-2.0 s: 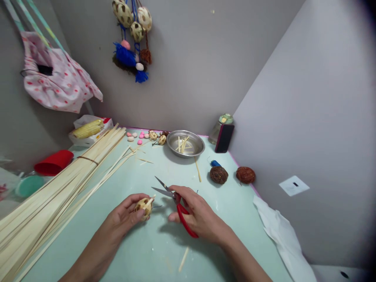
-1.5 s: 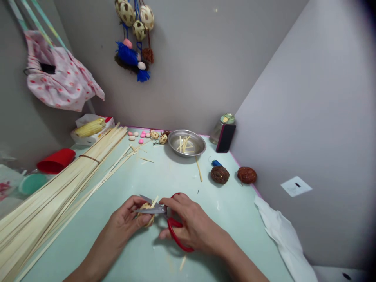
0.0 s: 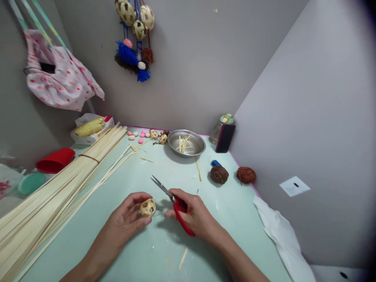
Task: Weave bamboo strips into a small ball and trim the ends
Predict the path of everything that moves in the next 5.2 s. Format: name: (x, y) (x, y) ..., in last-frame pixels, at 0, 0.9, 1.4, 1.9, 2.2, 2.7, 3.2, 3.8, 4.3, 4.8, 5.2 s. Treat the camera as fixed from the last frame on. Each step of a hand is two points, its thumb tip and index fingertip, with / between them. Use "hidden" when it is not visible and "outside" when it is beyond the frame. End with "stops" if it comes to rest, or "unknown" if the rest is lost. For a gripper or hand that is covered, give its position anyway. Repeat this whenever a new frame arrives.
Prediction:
red-handled scissors: (175, 202) (170, 210) (169, 211) (171, 210) (171, 209) (179, 196) (177, 193) (178, 190) (178, 193) (171, 202) (164, 209)
woven bamboo ball: (147, 208) (147, 208) (151, 213) (152, 216) (151, 216) (141, 207) (139, 204) (140, 203) (136, 198) (138, 195) (142, 202)
left hand: (151, 214)/(148, 199) (147, 207)/(150, 199) (152, 212)/(158, 201) (151, 210)/(157, 199) (151, 206)/(157, 199) (138, 196)/(151, 195) (137, 197)/(150, 190) (137, 196)/(146, 194) (134, 197)/(140, 192) (134, 196)/(138, 187) (140, 201)/(144, 192)
right hand: (164, 211)/(169, 206) (160, 231)/(162, 200) (160, 239)/(162, 201) (167, 221)/(163, 200) (172, 219)/(163, 202) (174, 201)/(176, 187) (180, 199)/(177, 189) (176, 198)/(177, 180) (172, 205)/(174, 186) (163, 222)/(167, 195) (157, 237)/(159, 202)

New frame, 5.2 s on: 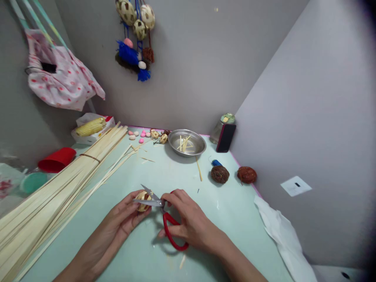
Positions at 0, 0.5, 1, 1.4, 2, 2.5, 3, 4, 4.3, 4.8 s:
red-handled scissors: (165, 208) (167, 209) (176, 199) (175, 191) (174, 187) (179, 187) stops
woven bamboo ball: (143, 201) (145, 204) (141, 201) (145, 204) (155, 210) (160, 217) (158, 215) (171, 200) stops
few long loose bamboo strips: (92, 193) (92, 193) (92, 193) (92, 193) (92, 193) (92, 193) (92, 193) (102, 190) (102, 195) (84, 183)
left hand: (141, 201)/(145, 192) (144, 201)/(149, 197) (137, 195)/(151, 191) (148, 203)/(148, 195) (156, 216)/(155, 202) (160, 224)/(163, 206) (159, 220)/(156, 199) (103, 192)/(109, 181) (103, 194)/(112, 182) (77, 187)/(84, 182)
right hand: (158, 236)/(160, 202) (162, 220)/(162, 206) (170, 203)/(171, 198) (180, 198)/(177, 192) (179, 198)/(174, 194) (163, 212)/(162, 214) (158, 224)/(159, 204) (168, 203)/(168, 194) stops

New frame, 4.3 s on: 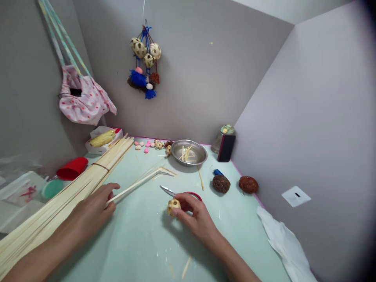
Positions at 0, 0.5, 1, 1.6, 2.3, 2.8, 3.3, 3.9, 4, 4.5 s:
red-handled scissors: (178, 195) (178, 195) (178, 195) (178, 195) (178, 195) (178, 195) (178, 195) (178, 195) (182, 198) (184, 200)
woven bamboo ball: (174, 207) (174, 206) (174, 208) (177, 203) (179, 196) (181, 191) (187, 186) (201, 181) stops
few long loose bamboo strips: (110, 201) (95, 190) (91, 178) (101, 172) stops
bamboo offcut scraps: (166, 175) (166, 175) (166, 175) (166, 175) (169, 172) (166, 170) (167, 172) (176, 176) (176, 178) (176, 245)
left hand: (112, 200)/(119, 190) (90, 193)/(95, 189) (114, 189)/(116, 176) (143, 163)/(142, 156) (157, 171)/(161, 165) (153, 153)/(153, 148) (165, 162)/(166, 158) (173, 178)/(178, 174) (170, 179)/(177, 176) (145, 178)/(143, 171)
right hand: (173, 209)/(172, 201) (172, 211)/(172, 204) (172, 211)/(171, 205) (173, 211)/(172, 205) (172, 216)/(171, 207) (172, 217)/(172, 206) (177, 215)/(176, 202) (196, 197)/(191, 188) (192, 203)/(185, 194) (198, 212)/(187, 201)

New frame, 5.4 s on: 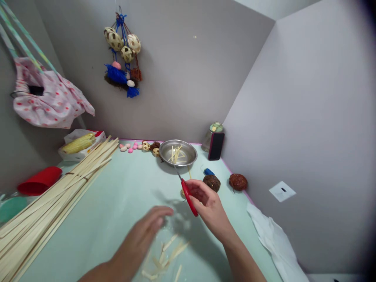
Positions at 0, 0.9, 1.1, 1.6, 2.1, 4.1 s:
red-handled scissors: (184, 186) (156, 207) (138, 201) (125, 197) (122, 200) (116, 217)
white tissue: (274, 241) (274, 241) (254, 217) (203, 211) (185, 175) (220, 240)
left hand: (162, 220)/(173, 214) (155, 207)/(157, 200) (138, 201)/(141, 193) (122, 197)/(126, 190) (120, 200)/(125, 191) (127, 211)/(127, 198)
right hand: (188, 195)/(185, 185) (190, 215)/(185, 198) (252, 227)/(246, 214) (204, 216)/(198, 214) (189, 187)/(184, 187) (219, 219)/(213, 219)

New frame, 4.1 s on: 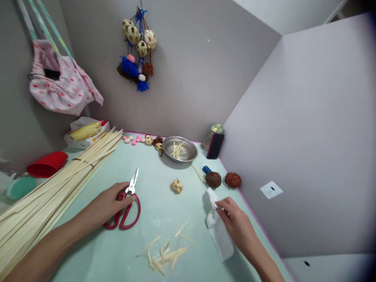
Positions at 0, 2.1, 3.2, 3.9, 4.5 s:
red-handled scissors: (127, 200) (129, 190) stops
white tissue: (217, 226) (165, 233) (167, 220) (154, 191) (156, 193)
bamboo offcut scraps: (166, 252) (166, 252) (166, 252) (161, 247) (153, 257)
left hand: (136, 196)/(135, 185) (133, 256)/(149, 243) (154, 226)/(156, 230) (146, 184)/(144, 188) (150, 190)/(147, 193)
right hand: (217, 209)/(211, 209) (186, 271)/(175, 247) (178, 215)/(172, 216) (168, 217)/(162, 220) (159, 266)/(163, 257)

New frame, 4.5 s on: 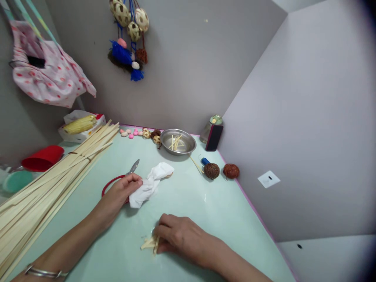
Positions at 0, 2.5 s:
white tissue: (150, 183) (181, 219)
right hand: (157, 252)/(161, 243) (184, 247)/(179, 240)

